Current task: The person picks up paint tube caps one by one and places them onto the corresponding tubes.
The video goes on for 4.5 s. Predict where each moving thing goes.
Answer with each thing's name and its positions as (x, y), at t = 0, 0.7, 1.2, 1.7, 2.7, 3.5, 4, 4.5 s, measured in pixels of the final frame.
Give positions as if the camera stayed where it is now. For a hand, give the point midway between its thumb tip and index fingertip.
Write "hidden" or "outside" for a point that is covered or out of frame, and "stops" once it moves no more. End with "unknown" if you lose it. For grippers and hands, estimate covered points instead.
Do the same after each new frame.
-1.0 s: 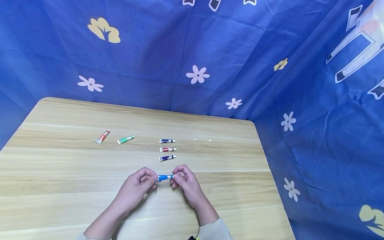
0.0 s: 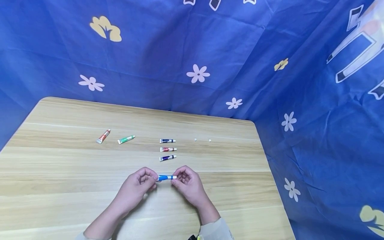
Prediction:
left hand: (146, 179) (146, 178) (146, 179) (148, 181) (149, 183) (151, 185) (152, 180) (152, 173)

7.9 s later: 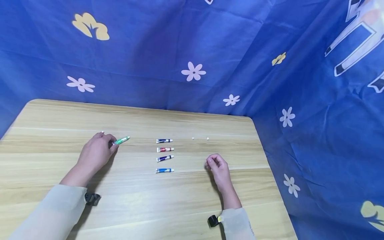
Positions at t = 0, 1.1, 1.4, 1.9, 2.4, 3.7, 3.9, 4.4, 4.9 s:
green paint tube: (121, 141) (111, 170) (112, 175) (119, 178) (122, 177) (125, 178) (124, 178) (125, 179) (129, 180)
left hand: (104, 145) (94, 173) (93, 180) (101, 182) (105, 183) (108, 182) (108, 183) (108, 183) (112, 185)
right hand: (197, 160) (204, 147) (203, 144) (201, 138) stops

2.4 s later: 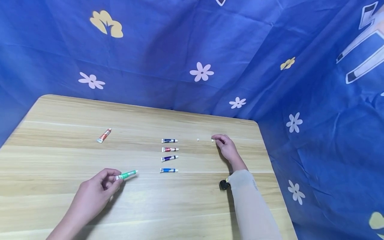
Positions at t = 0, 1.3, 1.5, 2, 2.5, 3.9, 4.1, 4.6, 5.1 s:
green paint tube: (127, 175) (130, 175) (130, 176) (130, 177) (134, 177) (142, 180) (143, 178) (146, 177) (145, 175)
small white cap: (212, 140) (212, 140) (212, 140) (212, 141) (213, 140) (221, 137) (222, 138) (229, 140) (233, 143)
left hand: (110, 179) (113, 179) (113, 180) (113, 180) (117, 182) (126, 184) (126, 183) (128, 180) (127, 177)
right hand: (204, 139) (202, 140) (202, 140) (202, 140) (203, 140) (210, 137) (212, 137) (219, 139) (224, 141)

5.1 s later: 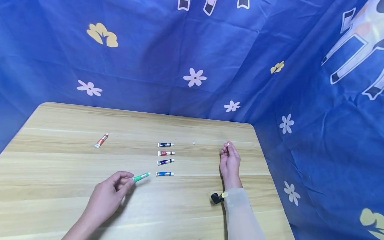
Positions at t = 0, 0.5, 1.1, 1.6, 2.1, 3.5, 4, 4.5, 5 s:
small white cap: (228, 145) (228, 145) (227, 146) (223, 149) (220, 152) (204, 159) (198, 161) (193, 163) (188, 164)
right hand: (219, 143) (219, 143) (218, 145) (215, 148) (211, 152) (196, 159) (189, 161) (183, 163) (178, 165)

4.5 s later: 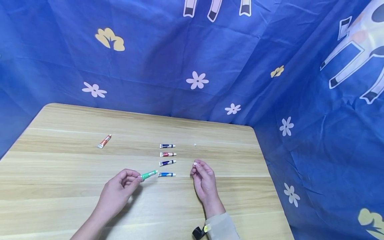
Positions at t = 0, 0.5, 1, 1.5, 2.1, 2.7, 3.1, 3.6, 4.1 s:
green paint tube: (148, 175) (150, 175) (153, 176) (156, 177) (158, 179) (158, 180) stops
small white cap: (195, 163) (190, 165) (182, 168) (173, 173) (168, 176) (166, 178) (165, 179) (166, 180) (167, 182)
left hand: (131, 179) (133, 179) (135, 180) (139, 180) (140, 182) stops
right hand: (186, 164) (181, 165) (172, 169) (163, 174) (157, 177) (155, 178) (154, 179) stops

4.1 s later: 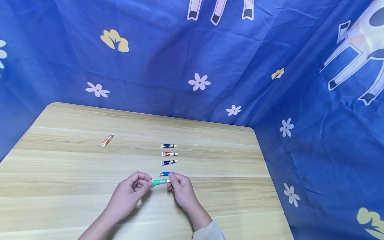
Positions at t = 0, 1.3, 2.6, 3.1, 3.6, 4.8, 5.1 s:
left hand: (142, 183) (142, 184) (142, 185) (143, 186) (142, 185) (144, 184) (147, 189)

